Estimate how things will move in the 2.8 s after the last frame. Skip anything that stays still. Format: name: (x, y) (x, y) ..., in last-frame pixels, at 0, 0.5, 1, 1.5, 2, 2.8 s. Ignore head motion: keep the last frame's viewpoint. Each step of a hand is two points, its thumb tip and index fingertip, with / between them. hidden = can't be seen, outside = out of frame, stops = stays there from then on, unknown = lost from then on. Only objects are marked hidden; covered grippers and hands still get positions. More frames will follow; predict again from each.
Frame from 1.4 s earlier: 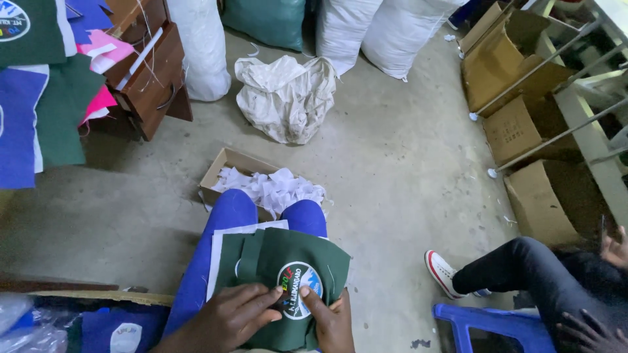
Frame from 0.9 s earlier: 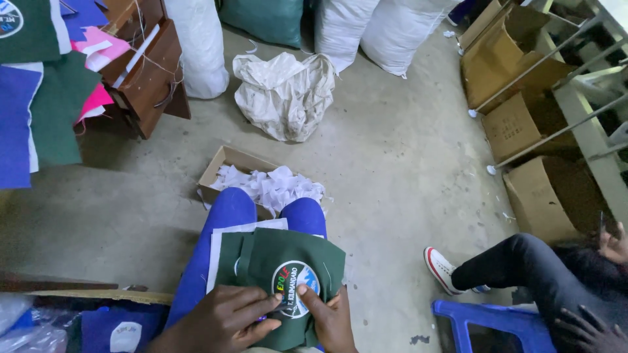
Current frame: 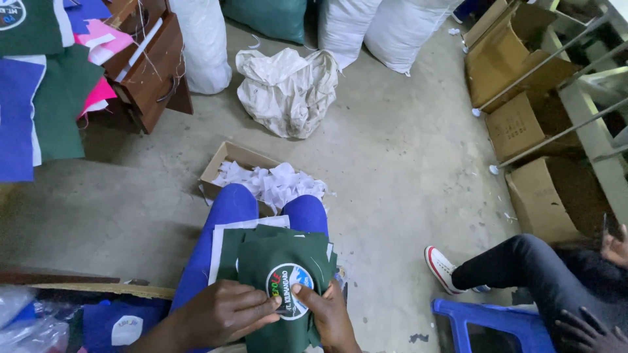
green fabric piece with round embroidered logo: (286, 288) (289, 287) (299, 268) (302, 263) (305, 262) (288, 260)
small purple thread snips: (277, 310) (278, 307) (273, 307) (276, 297) (279, 289) hidden
left hand: (274, 319)/(281, 302) (276, 316)/(281, 300) (281, 309)/(279, 289) (282, 306)/(282, 284) (283, 299)/(283, 283) (260, 248)/(261, 220)
right hand: (292, 278)/(290, 259) (298, 281)/(302, 274) (308, 275)/(311, 268) (311, 275)/(324, 267) (312, 273)/(325, 265) (316, 261)/(274, 263)

